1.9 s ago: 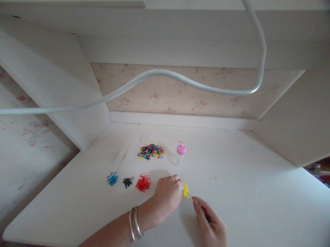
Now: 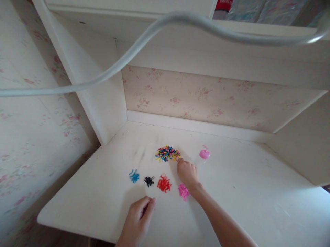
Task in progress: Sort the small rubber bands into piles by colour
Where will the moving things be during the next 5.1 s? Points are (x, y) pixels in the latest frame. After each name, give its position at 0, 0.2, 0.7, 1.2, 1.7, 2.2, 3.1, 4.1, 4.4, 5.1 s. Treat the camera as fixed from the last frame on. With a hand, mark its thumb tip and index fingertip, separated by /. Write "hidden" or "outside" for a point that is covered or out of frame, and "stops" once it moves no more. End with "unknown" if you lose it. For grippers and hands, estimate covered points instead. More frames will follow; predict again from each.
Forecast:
red rubber band: (177, 160) (179, 160) (169, 174) hidden hidden hidden hidden hidden hidden hidden
left hand: (155, 200)/(150, 216) (155, 200)/(150, 216) (157, 201)/(151, 217) (158, 199)/(152, 215) (172, 168)/(172, 168) (174, 160)/(172, 158) (188, 183)/(187, 187) (165, 200)/(157, 215) (163, 201)/(155, 216) (163, 203)/(155, 218)
right hand: (180, 161)/(180, 164) (181, 162)/(182, 165) (176, 175)/(174, 179) (177, 182)/(177, 189) (212, 208)/(208, 206) (213, 212)/(207, 207) (214, 211)/(207, 207) (188, 185)/(184, 185) (167, 166)/(166, 166) (171, 168)/(170, 172)

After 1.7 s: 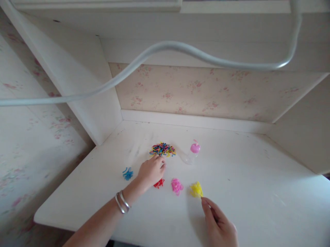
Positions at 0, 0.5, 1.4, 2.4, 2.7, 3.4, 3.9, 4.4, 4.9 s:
yellow rubber band: hidden hidden hidden hidden (161, 162) (164, 165) (196, 187) hidden hidden
left hand: (164, 164)/(164, 164) (166, 156)/(165, 154) (178, 178)/(178, 182) (155, 196)/(147, 210) (152, 197)/(145, 212) (152, 198)/(145, 214) (156, 199)/(148, 213) (151, 170)/(148, 176) (150, 155)/(151, 157)
right hand: (202, 201)/(200, 199) (203, 205)/(198, 201) (203, 204)/(198, 200) (177, 179)/(174, 180) (159, 163)/(158, 162) (163, 164)/(162, 168) (199, 187)/(196, 191) (207, 192)/(204, 194) (210, 196)/(207, 198)

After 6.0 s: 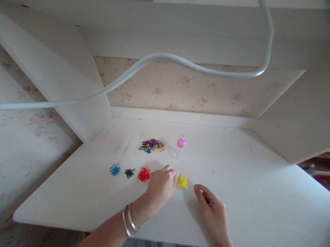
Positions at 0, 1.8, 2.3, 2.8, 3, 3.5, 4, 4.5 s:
yellow rubber band: hidden hidden hidden hidden (158, 150) (157, 150) (165, 157) (182, 179)
left hand: (175, 174)/(174, 180) (131, 183)/(133, 186) (131, 183)/(133, 186) (128, 185)/(131, 188) (128, 185)/(131, 188) (128, 185)/(130, 190) (129, 186)/(131, 190) (144, 174)/(147, 179)

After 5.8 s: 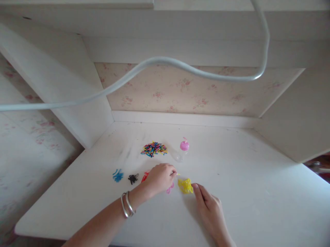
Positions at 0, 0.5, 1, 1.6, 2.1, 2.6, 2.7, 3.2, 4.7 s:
blue rubber band: hidden hidden hidden hidden (163, 152) (163, 155) (162, 155) (117, 173) hidden
left hand: (175, 173)/(176, 175) (173, 169)/(173, 175) (134, 194)/(123, 209) (130, 197)/(120, 213) (132, 198)/(122, 214) (132, 198)/(121, 214) (132, 199)/(122, 215) (133, 198)/(124, 215) (149, 155)/(147, 155)
right hand: (195, 187)/(190, 188) (195, 187)/(190, 188) (173, 179)/(170, 183) (162, 156)/(165, 157) (163, 154)/(165, 156) (166, 155)/(166, 156) (165, 156)/(164, 158) (121, 171)/(121, 176) (190, 200)/(188, 197)

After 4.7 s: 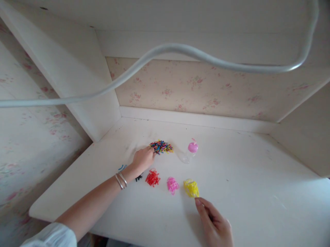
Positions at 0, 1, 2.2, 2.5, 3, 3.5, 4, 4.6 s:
blue rubber band: hidden hidden (135, 160) (120, 169) hidden hidden hidden hidden
blue rubber band: hidden hidden hidden hidden hidden (148, 151) (148, 150) (126, 158)
left hand: (155, 153)/(153, 153) (119, 170)/(121, 170) (112, 182)/(116, 182) (113, 181)/(116, 180) (122, 174)/(124, 175) (145, 153)/(146, 151) (145, 150)/(145, 152) (124, 158)/(125, 159)
right hand: (196, 204)/(194, 200) (179, 188)/(178, 188) (138, 160)/(140, 163) (125, 169)/(126, 174) (162, 188)/(162, 191) (193, 199)/(192, 195) (191, 200)/(189, 197) (190, 201)/(188, 198)

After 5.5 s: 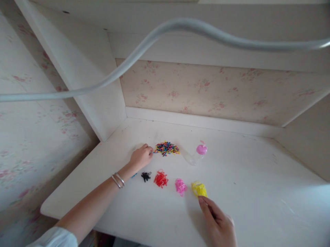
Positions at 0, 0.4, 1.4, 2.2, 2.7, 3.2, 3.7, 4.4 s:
blue rubber band: (155, 152) (155, 151) (126, 169) (120, 173) (120, 173) (122, 173) hidden hidden
black rubber band: hidden hidden hidden (166, 152) (148, 161) (139, 174) hidden hidden
left hand: (151, 153)/(153, 153) (154, 151)/(154, 153) (126, 171)/(126, 171) (122, 180)/(124, 180) (122, 179)/(124, 179) (119, 178)/(119, 174) (125, 175)/(126, 175) (159, 146)/(160, 149)
right hand: (200, 202)/(197, 200) (201, 202)/(198, 199) (183, 177)/(179, 179) (167, 151)/(169, 153) (152, 161)/(153, 165) (139, 169)/(140, 177) (180, 204)/(177, 204) (186, 205)/(181, 206)

